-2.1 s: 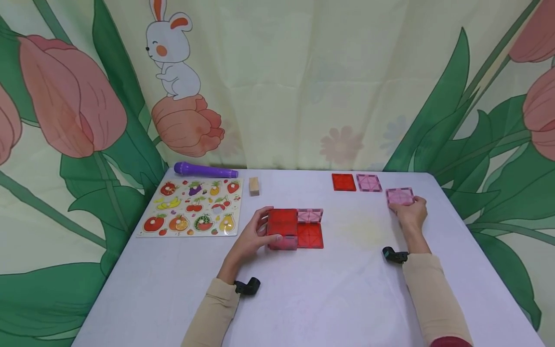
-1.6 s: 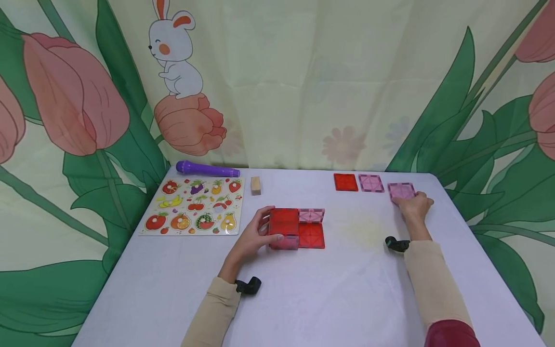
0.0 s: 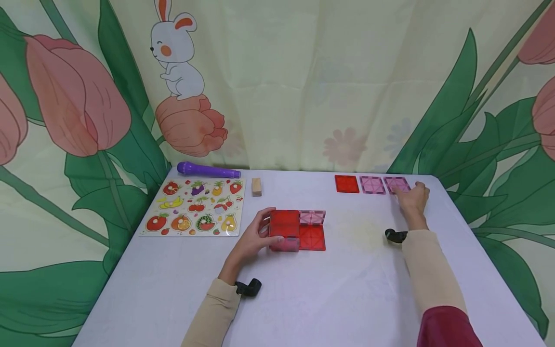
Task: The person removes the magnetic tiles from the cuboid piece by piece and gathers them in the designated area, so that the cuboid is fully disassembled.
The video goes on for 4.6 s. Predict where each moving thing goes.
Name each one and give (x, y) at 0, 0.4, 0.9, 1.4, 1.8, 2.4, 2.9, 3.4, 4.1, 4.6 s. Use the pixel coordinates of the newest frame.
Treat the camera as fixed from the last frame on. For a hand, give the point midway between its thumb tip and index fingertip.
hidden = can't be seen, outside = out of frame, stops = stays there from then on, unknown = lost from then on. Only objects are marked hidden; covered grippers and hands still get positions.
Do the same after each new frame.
pink square magnetic tile: (312, 218) (312, 218) (312, 218) (312, 218) (312, 218) (312, 218) (311, 217) (312, 216) (312, 214) (318, 207)
right hand: (412, 184) (402, 173) (385, 175) (365, 183) (352, 188) (325, 200) (316, 216) (316, 219) (318, 216) (323, 211)

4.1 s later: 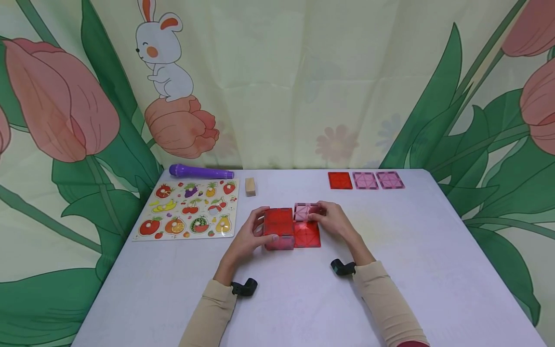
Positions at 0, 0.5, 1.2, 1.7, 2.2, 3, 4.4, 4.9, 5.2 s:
pink square magnetic tile: (306, 212) (311, 205) (328, 199) (337, 200) (343, 200) stops
right hand: (313, 214) (317, 209) (334, 201) (347, 198) (355, 198) (356, 202) (322, 211) (312, 228) (312, 234)

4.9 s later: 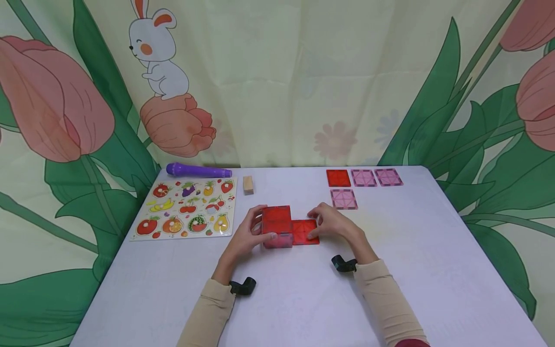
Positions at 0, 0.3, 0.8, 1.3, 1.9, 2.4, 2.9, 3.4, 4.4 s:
red square magnetic tile: (304, 232) (305, 232) (304, 231) (305, 230) (305, 227) (308, 223) (313, 212) (324, 199) (353, 187)
right hand: (310, 226) (310, 232) (311, 232) (310, 228) (310, 226) (312, 220) (321, 206) (333, 200) (364, 189)

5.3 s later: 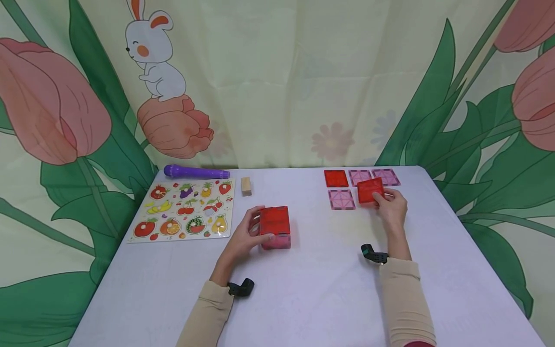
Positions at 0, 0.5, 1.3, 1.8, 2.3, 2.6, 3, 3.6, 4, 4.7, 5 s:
right hand: (385, 190) (387, 193) (380, 200) (378, 202) (377, 203) (379, 199) (378, 192) (356, 185) (335, 186) (304, 198) (297, 203)

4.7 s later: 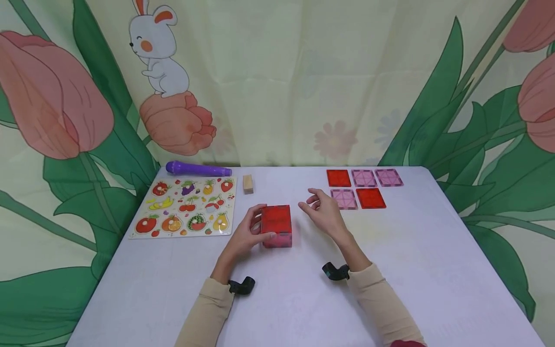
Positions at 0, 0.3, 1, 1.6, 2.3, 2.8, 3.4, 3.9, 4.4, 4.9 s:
red square magnetic tile: (276, 219) (276, 219) (276, 219) (276, 219) (276, 218) (277, 217) (280, 209) (295, 196) (317, 184) (337, 179)
right hand: (307, 197) (299, 202) (288, 211) (286, 213) (283, 211) (286, 210) (292, 209) (306, 196) (327, 185) (348, 182)

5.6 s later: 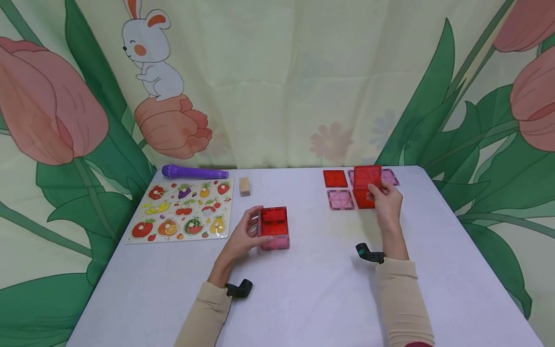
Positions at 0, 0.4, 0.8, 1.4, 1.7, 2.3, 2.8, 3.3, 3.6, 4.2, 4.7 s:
red square magnetic tile: (368, 178) (380, 180) (388, 182) (398, 189) (398, 192) (396, 195) (396, 196) (394, 196) stops
right hand: (378, 182) (393, 181) (401, 184) (410, 191) (412, 193) (412, 197) (408, 199) (406, 201) (406, 201) (406, 198) (404, 192)

